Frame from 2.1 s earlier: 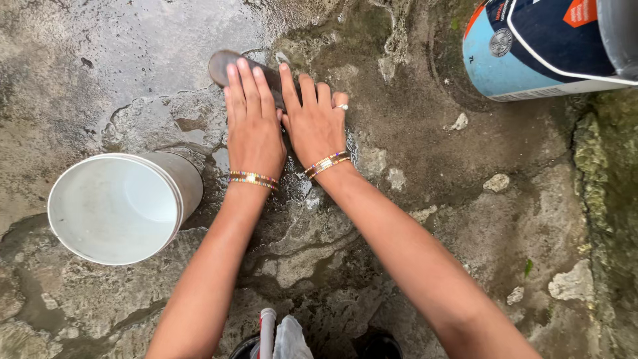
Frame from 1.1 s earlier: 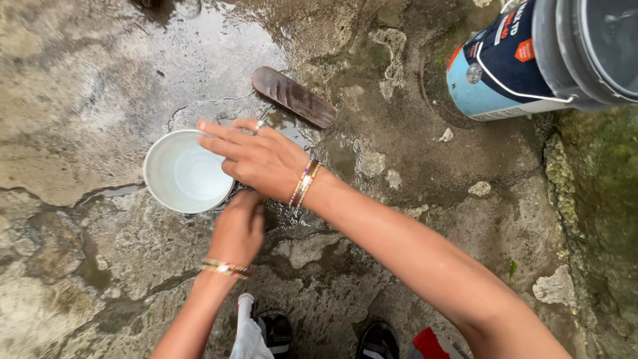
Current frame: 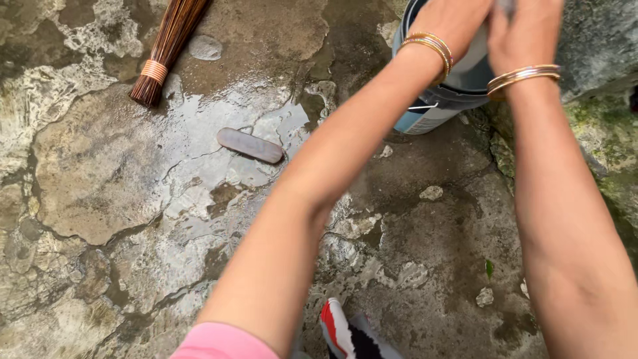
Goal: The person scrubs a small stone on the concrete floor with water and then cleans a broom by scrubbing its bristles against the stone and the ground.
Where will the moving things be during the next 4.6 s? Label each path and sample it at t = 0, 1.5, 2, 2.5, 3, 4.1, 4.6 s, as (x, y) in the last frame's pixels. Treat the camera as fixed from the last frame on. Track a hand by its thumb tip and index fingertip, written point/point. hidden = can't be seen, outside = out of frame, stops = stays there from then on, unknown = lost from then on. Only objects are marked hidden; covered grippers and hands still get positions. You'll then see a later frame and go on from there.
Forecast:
small white plastic bucket: (480, 40) (469, 41) (329, 109) (224, 237) (302, 224) (343, 196) (318, 154)
left hand: (475, 12)/outside (450, 43)/(460, 25) (306, 116)/(304, 107) (212, 260)/(206, 254) (292, 246)/(290, 239) (325, 191)/(321, 182) (294, 150)/(295, 137)
right hand: (497, 21)/(500, 6) (466, 48)/(478, 39) (321, 126)/(330, 118) (226, 263)/(230, 246) (301, 251)/(314, 237) (334, 198)/(334, 182) (308, 152)/(311, 139)

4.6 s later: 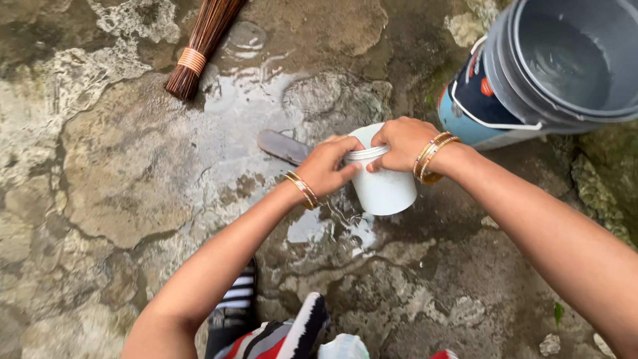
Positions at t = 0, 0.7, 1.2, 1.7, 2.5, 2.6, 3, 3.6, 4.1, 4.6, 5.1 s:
small white plastic bucket: (382, 172) (323, 109) (291, 96) (276, 91) (283, 56) (280, 55) (264, 56) (233, 57) (187, 90) (200, 74) (153, 66)
brown stick broom: (207, 38) outside (234, 22) outside outside outside (202, 0) (70, 80) (86, 66) (37, 109) (66, 118)
left hand: (356, 167)/(359, 151) (215, 77)/(197, 51) (206, 117)/(215, 85) (198, 108)/(203, 76) (195, 78)/(186, 41) (189, 98)/(175, 58) (147, 99)/(133, 62) (104, 149)/(53, 138) (159, 134)/(99, 109) (122, 177)/(56, 164) (153, 187)/(92, 174)
right hand: (375, 171)/(377, 155) (315, 104)/(331, 92) (281, 91)/(302, 79) (265, 88)/(285, 72) (272, 41)/(282, 30) (267, 38)/(275, 30) (246, 37)/(253, 33) (217, 44)/(226, 39) (161, 68)/(170, 68) (187, 81)/(186, 66) (162, 81)/(165, 72)

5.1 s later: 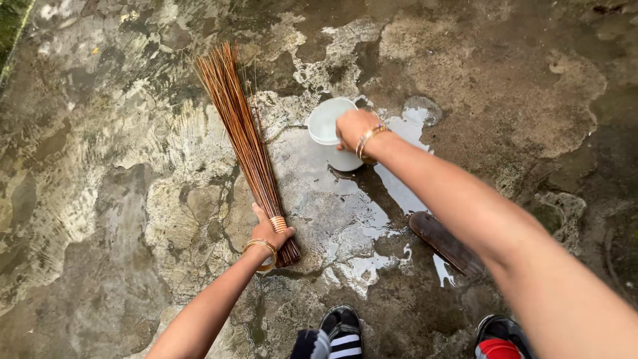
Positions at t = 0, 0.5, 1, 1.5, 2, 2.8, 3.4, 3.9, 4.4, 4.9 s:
dark oval scrub brush: (447, 244) (447, 244) (447, 244) (447, 244) (447, 244) (447, 244) (447, 244) (447, 244) (398, 190) (318, 159)
small white plastic bucket: (337, 135) (339, 137) (339, 140) (338, 133) (340, 130) (338, 139) (358, 161) (335, 147) (252, 138) (163, 182)
left hand: (291, 230)/(250, 203) (312, 183)/(312, 147) (330, 160)/(334, 149) (331, 151)/(333, 149) (335, 161)/(333, 150) (331, 164)/(328, 158) (337, 148)/(342, 127) (335, 162)/(335, 148) (260, 152)/(251, 146) (183, 190)/(174, 180)
right hand: (340, 150)/(344, 141) (349, 166)/(355, 156) (340, 164)/(339, 150) (363, 150)/(358, 141) (361, 157)/(357, 148) (344, 163)/(349, 153) (355, 140)/(363, 142) (397, 202)/(406, 164) (380, 199)/(369, 157) (297, 175)/(279, 128)

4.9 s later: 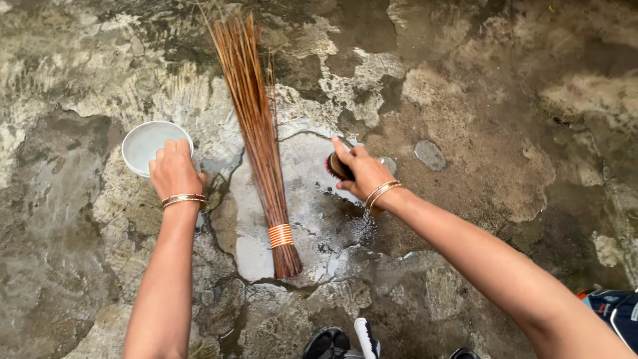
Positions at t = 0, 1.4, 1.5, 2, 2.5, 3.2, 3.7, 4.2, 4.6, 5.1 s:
dark oval scrub brush: (351, 176) (284, 97) (281, 92) (284, 95) (279, 94) (293, 94) (272, 73) (237, 47) (224, 39) (234, 42)
small white plastic bucket: (159, 152) (133, 168) stops
brown stick broom: (257, 142) (198, 100) (175, 106) (137, 112) stops
left hand: (193, 168)/(188, 155) (235, 141)/(215, 100) (223, 136)/(195, 99) (254, 118)/(244, 90) (273, 109)/(261, 100) (279, 104)/(280, 92) (266, 88)/(260, 78) (223, 53)/(218, 53) (212, 50)/(210, 40) (227, 48)/(219, 41)
right hand: (338, 188)/(335, 136) (269, 105)/(267, 62) (270, 103)/(262, 61) (277, 110)/(268, 81) (278, 105)/(271, 77) (298, 106)/(288, 85) (285, 74)/(259, 65) (256, 54)/(231, 36) (243, 44)/(218, 24) (244, 45)/(226, 31)

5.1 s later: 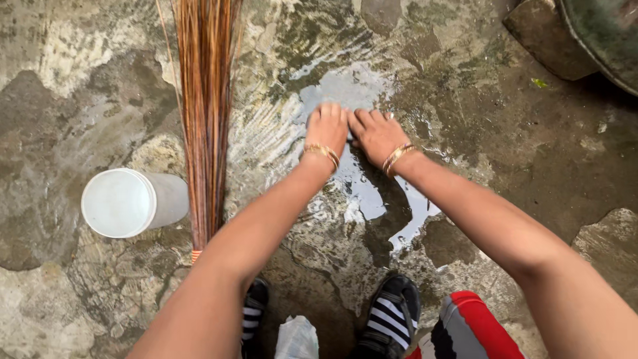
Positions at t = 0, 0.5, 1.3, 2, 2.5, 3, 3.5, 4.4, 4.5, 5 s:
dark oval scrub brush: (351, 130) (362, 172) (349, 104) (351, 100) (360, 136) (333, 195) (340, 184) (357, 133) (360, 112) (363, 132)
left hand: (340, 126)/(340, 111) (355, 176)/(353, 150) (331, 106)/(343, 86) (329, 106)/(349, 77) (342, 142)/(357, 123) (318, 192)/(328, 168) (323, 191)/(334, 165) (342, 140)/(354, 114) (348, 124)/(360, 93) (343, 125)/(358, 107)
right hand: (355, 145)/(352, 115) (376, 185)/(362, 158) (358, 121)/(350, 88) (359, 118)/(355, 94) (364, 150)/(365, 127) (353, 196)/(338, 178) (358, 187)/(341, 171) (370, 147)/(359, 123) (369, 131)/(365, 101) (375, 142)/(367, 115)

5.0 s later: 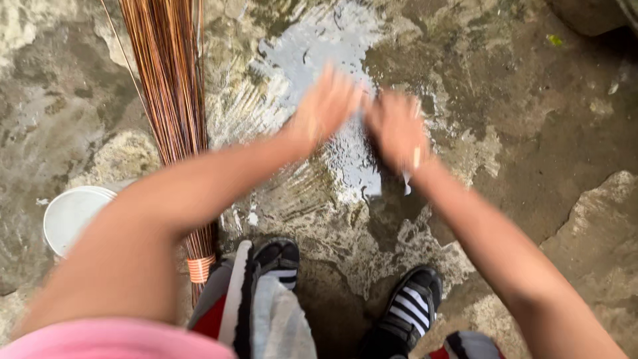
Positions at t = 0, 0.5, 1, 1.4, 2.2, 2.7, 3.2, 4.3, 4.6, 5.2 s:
dark oval scrub brush: (363, 112) (347, 174) (331, 147) (331, 69) (330, 122) (360, 95) (345, 101) (348, 136) (356, 88) (358, 89)
left hand: (339, 105)/(355, 82) (328, 174)/(339, 144) (320, 161)/(323, 125) (317, 66)/(324, 43) (313, 121)/(315, 104) (339, 92)/(347, 78) (325, 101)/(340, 79) (331, 126)/(338, 112) (336, 89)/(345, 72) (340, 85)/(351, 65)
right hand: (376, 122)/(366, 92) (364, 172)/(345, 151) (340, 165)/(333, 130) (333, 92)/(334, 55) (337, 135)/(329, 103) (366, 121)/(359, 84) (371, 117)/(348, 87) (356, 153)/(350, 118) (363, 112)/(358, 76) (359, 116)/(363, 73)

